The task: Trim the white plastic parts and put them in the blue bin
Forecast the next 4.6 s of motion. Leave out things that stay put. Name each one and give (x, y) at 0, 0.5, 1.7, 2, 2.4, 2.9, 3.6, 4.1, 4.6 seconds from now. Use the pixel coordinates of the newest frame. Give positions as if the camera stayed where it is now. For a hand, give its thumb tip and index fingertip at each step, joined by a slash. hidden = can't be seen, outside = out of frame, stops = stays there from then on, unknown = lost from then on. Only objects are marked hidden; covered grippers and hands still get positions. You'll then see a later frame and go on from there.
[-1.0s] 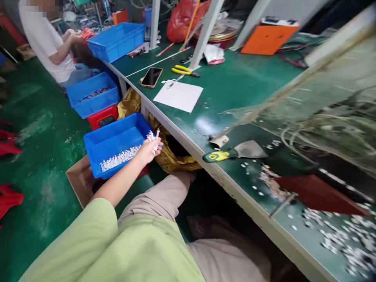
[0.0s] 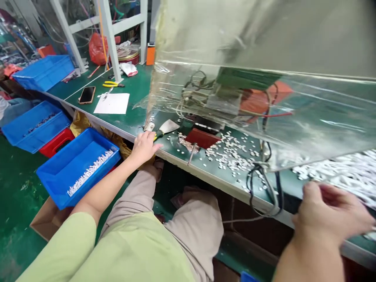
scraper with yellow-green handle: (160, 132) (178, 127) (211, 128) (178, 119) (218, 138) (169, 106) (192, 119) (168, 118) (164, 116)
white plastic strip: hidden (314, 174) (314, 170) (315, 168) (317, 172) (312, 171) (313, 172) (311, 165) (325, 165)
left hand: (159, 144)/(156, 135) (167, 135)/(168, 127) (194, 127)/(194, 124) (167, 124)/(167, 117) (199, 139)/(200, 132) (168, 110)/(166, 106) (180, 122)/(180, 117) (174, 134)/(173, 131) (275, 125)/(265, 98)

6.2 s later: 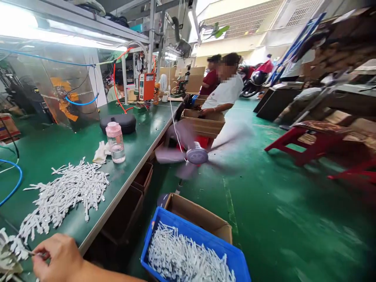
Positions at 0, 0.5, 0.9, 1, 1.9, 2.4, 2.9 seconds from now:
white plastic strip: (28, 251) (36, 232) (33, 267) outside outside outside outside
right hand: (33, 263)/(33, 254) (36, 242)/(37, 240) (25, 278)/(32, 276) outside unknown

